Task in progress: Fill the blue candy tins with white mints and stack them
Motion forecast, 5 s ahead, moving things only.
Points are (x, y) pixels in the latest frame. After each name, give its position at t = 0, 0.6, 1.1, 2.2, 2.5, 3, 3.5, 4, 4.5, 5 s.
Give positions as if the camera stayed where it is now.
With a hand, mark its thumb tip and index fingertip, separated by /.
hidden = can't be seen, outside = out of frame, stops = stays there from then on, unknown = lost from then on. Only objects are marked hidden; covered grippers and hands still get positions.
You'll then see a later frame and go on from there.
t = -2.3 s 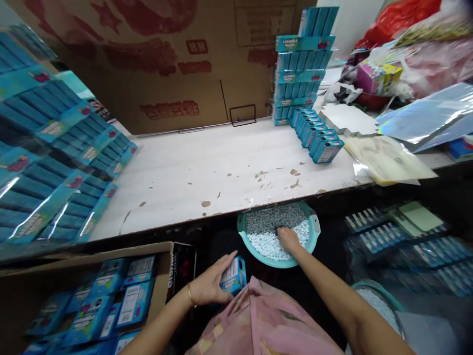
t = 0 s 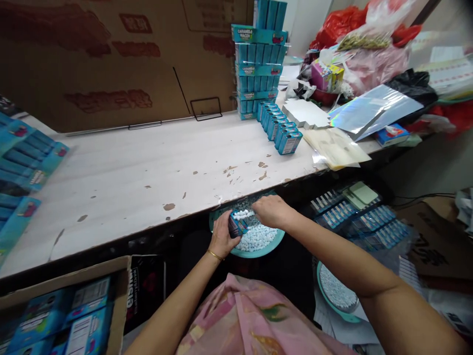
narrow metal scoop: (245, 212) (257, 213) (247, 225) (263, 221) (244, 225) (249, 212) (247, 209) (247, 223) (248, 213) (245, 214)
blue candy tin: (236, 225) (233, 222) (215, 227) (226, 223) (218, 225) (230, 223) (232, 224) (221, 225) (228, 225) (233, 226)
left hand: (238, 235)/(232, 211) (235, 234)/(229, 210) (222, 236)/(209, 214) (230, 234)/(220, 211) (224, 234)/(212, 213) (234, 234)/(225, 211) (236, 235)/(227, 212) (231, 235)/(217, 214) (234, 236)/(223, 213) (238, 237)/(229, 213)
right hand: (256, 213)/(254, 213) (271, 215)/(266, 211) (251, 226)/(248, 221) (273, 221)/(270, 219) (245, 229)/(243, 225) (260, 215)/(253, 209) (259, 211)/(256, 211) (248, 229)/(246, 226) (261, 216)/(254, 211) (255, 215)/(254, 216)

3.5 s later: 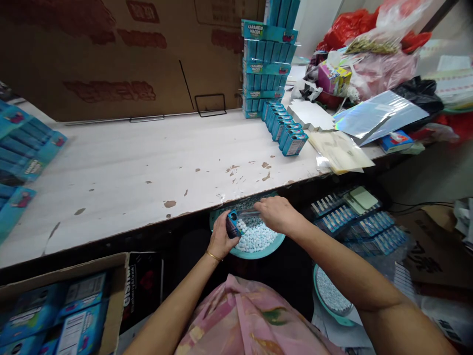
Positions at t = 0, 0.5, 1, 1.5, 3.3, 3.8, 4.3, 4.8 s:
narrow metal scoop: (251, 210) (248, 224) (251, 214) (249, 215) (236, 210) (233, 204) (292, 141) (262, 212)
blue candy tin: (234, 224) (224, 226) (231, 225) (236, 226) (239, 223) (238, 213) (294, 153) (297, 151)
left hand: (237, 235)/(230, 212) (233, 236)/(219, 213) (235, 236)/(225, 212) (240, 237)/(231, 213) (250, 229)/(235, 211) (253, 217)/(237, 196) (206, 220)/(193, 202) (106, 305)/(87, 301)
right hand: (263, 212)/(260, 212) (249, 229)/(247, 226) (264, 218)/(257, 212) (259, 216)/(257, 217) (251, 217)/(248, 217) (247, 214)/(244, 200) (306, 147)/(298, 142) (264, 223)/(262, 215)

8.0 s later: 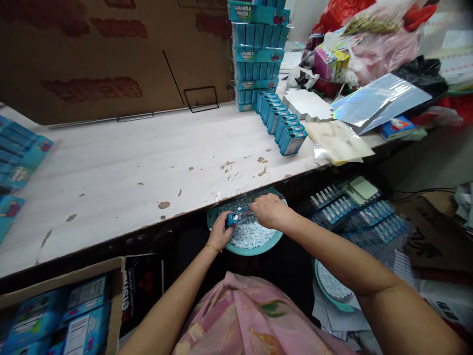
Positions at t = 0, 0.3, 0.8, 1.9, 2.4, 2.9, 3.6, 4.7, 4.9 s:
narrow metal scoop: (245, 208) (264, 211) (245, 219) (260, 221) (244, 214) (242, 214) (263, 219) (242, 215) (241, 214)
blue candy tin: (234, 219) (226, 217) (210, 220) (219, 220) (210, 220) (229, 220) (226, 218) (232, 222) (232, 222)
left hand: (233, 225)/(233, 213) (225, 224)/(220, 212) (212, 226)/(203, 216) (219, 225)/(214, 215) (211, 227)/(204, 217) (226, 226)/(226, 213) (223, 226)/(220, 214) (228, 230)/(229, 217) (228, 230)/(228, 217)
right hand: (255, 212)/(254, 212) (274, 212)/(270, 209) (251, 222)/(247, 217) (269, 220)/(265, 218) (256, 221)/(251, 215) (256, 215)/(250, 211) (273, 217)/(269, 215) (255, 218)/(254, 216) (255, 217)/(252, 217)

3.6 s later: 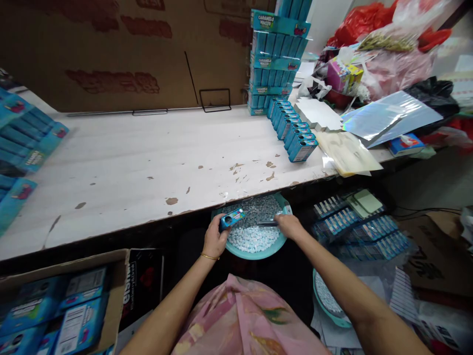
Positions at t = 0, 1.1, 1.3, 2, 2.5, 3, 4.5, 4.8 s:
narrow metal scoop: (268, 224) (250, 219) (249, 217) (250, 226) (248, 219) (255, 215) (247, 232) (257, 227)
blue candy tin: (231, 220) (237, 223) (236, 223) (220, 223) (234, 225) (237, 225) (307, 157) (307, 157)
blue candy tin: hidden hidden hidden hidden hidden hidden outside (98, 347)
left hand: (228, 227)/(226, 215) (233, 232)/(235, 219) (233, 232)/(234, 219) (218, 230)/(213, 221) (232, 231)/(232, 219) (229, 233)/(233, 220) unknown
right hand: (278, 223)/(273, 221) (263, 222)/(261, 220) (264, 221)/(260, 221) (255, 229)/(252, 224) (265, 223)/(260, 219) (268, 222)/(263, 211) (258, 235)/(256, 235) (265, 231)/(262, 229)

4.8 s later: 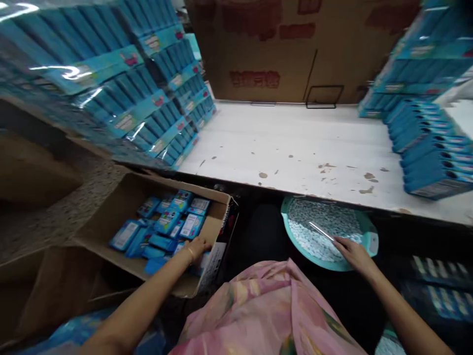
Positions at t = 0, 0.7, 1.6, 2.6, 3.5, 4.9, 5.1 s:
narrow metal scoop: (323, 233) (328, 234) (333, 218) (343, 219) (334, 217) (348, 231) (326, 232)
blue candy tin: (209, 239) (256, 223) (300, 214) (308, 216) (300, 210) (301, 209) (295, 206)
right hand: (333, 241)/(328, 238) (344, 244)/(339, 240) (345, 231)/(338, 222) (364, 229)/(359, 226) (351, 230)/(345, 221) (362, 240)/(358, 235) (334, 237)/(330, 234)

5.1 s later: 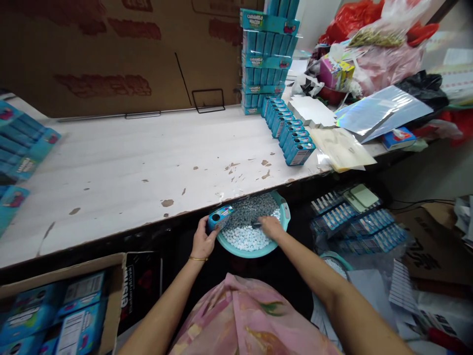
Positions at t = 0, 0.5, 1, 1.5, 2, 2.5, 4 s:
narrow metal scoop: (256, 224) (253, 215) (245, 215) (245, 216) (255, 224) (250, 220) (265, 210)
blue candy tin: (219, 219) (216, 220) (232, 222) (232, 223) (224, 222) (217, 219) (231, 219)
left hand: (219, 227)/(212, 217) (217, 228)/(211, 218) (229, 229)/(229, 218) (229, 229)/(230, 217) (220, 231)/(217, 220) (216, 228)/(210, 218) (222, 228)/(224, 216)
right hand: (263, 225)/(260, 223) (264, 220)/(259, 216) (257, 216)/(257, 214) (260, 217)/(259, 218) (264, 226)/(261, 223) (263, 224)/(258, 220) (277, 214)/(275, 211)

